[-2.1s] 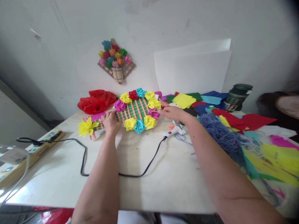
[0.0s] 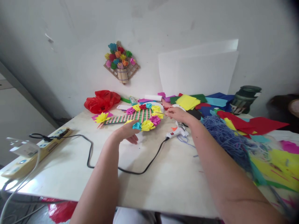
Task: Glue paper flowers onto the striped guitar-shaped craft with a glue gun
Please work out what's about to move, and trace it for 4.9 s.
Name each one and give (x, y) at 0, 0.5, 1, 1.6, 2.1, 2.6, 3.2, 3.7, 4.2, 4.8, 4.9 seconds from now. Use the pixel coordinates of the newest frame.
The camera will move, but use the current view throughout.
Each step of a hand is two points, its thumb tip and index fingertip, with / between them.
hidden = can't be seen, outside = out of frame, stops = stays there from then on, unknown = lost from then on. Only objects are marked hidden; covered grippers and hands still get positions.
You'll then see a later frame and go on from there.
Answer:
thin wooden stick: (161, 113) (161, 114) hidden hidden (154, 125) (154, 126) (152, 128) stops
left hand: (140, 131)/(137, 122) (132, 135)/(133, 119) (129, 128)/(124, 120) (124, 126)/(124, 115) (138, 128)/(141, 126) (143, 131)/(142, 130) stops
right hand: (166, 114)/(167, 118) (165, 117)/(168, 121) (165, 118)/(168, 121) (159, 122)/(161, 125) (159, 125)/(160, 126) (159, 125)/(160, 126) (155, 127)/(158, 129) (153, 129)/(157, 132) stops

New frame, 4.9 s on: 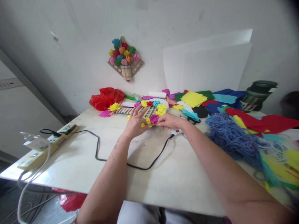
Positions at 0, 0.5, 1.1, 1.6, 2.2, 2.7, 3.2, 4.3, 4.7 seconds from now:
thin wooden stick: (155, 124) (154, 125) hidden hidden hidden hidden hidden hidden (180, 118)
right hand: (158, 126)/(161, 129) (157, 126)/(158, 128) (151, 124)/(153, 122) (151, 125)/(153, 125) (151, 124)/(155, 127) (152, 126)/(156, 127) (154, 126)/(155, 128) (151, 125)/(152, 127) (151, 125)/(151, 125)

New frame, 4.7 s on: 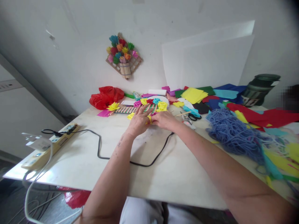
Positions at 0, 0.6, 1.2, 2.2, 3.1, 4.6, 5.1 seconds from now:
thin wooden stick: (180, 114) (180, 114) (177, 111) (180, 112) (181, 113) (198, 104) (204, 110)
right hand: (152, 123)/(152, 122) (152, 120)/(153, 121) (151, 120)/(152, 121) (154, 119)/(155, 121) (155, 119)/(156, 120) (175, 106)/(174, 106) (193, 110)/(192, 110)

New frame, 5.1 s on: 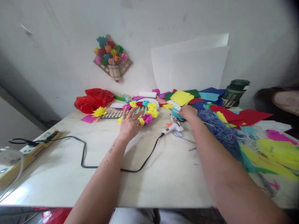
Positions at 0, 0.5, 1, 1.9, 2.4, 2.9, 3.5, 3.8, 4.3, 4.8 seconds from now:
white hot glue gun: (173, 128) (173, 128) (173, 129) (170, 126) (168, 107) (159, 98) (161, 110) (158, 113) (151, 118) (150, 119)
thin wooden stick: (189, 112) (194, 117) (199, 122) stops
right hand: (181, 112)/(181, 112) (180, 107)/(181, 108) (165, 124)/(172, 128) (165, 123)/(170, 125) (167, 112)/(166, 114) (160, 108)/(161, 104) (161, 118)/(164, 120) (161, 123)/(161, 124) (157, 124)/(161, 125) (155, 125)/(161, 125)

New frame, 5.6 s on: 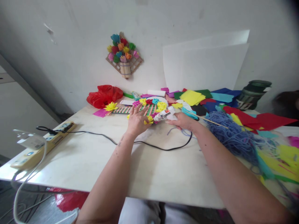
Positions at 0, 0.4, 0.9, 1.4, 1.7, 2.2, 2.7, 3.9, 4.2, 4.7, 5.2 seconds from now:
white hot glue gun: (166, 114) (170, 111) (174, 109) (174, 109) (173, 108) (161, 113) (162, 112) (162, 113) (163, 113) (166, 111) (166, 112)
left hand: (150, 124)/(148, 124) (150, 123)/(148, 124) (149, 122)/(148, 123) (149, 121)/(147, 121) (148, 121)/(146, 117) (146, 122)/(145, 115) (123, 115)/(122, 120) (146, 124)/(144, 123) (145, 127)/(141, 123) stops
right hand: (165, 123)/(171, 123) (169, 120)/(176, 122) (172, 117)/(175, 118) (172, 117)/(173, 118) (171, 117)/(172, 118) (156, 122)/(155, 119) (157, 118)/(156, 118) (157, 118)/(156, 117) (158, 119)/(157, 119) (161, 118)/(162, 121) (161, 119)/(162, 123)

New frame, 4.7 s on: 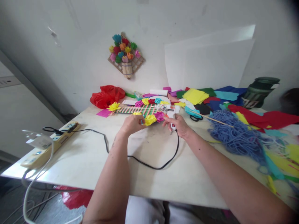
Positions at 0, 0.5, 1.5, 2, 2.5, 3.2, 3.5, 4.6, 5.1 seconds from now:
white hot glue gun: (170, 111) (169, 111) (170, 111) (168, 112) (164, 115) (161, 117) (161, 117) (164, 115) (172, 110)
right hand: (164, 117)/(165, 120) (164, 119)/(165, 123) (165, 118)/(166, 122) (164, 119)/(166, 123) (163, 122)/(165, 127) (161, 127)/(163, 127) (162, 126)/(162, 125) (163, 123)/(169, 127) (167, 116)/(172, 122)

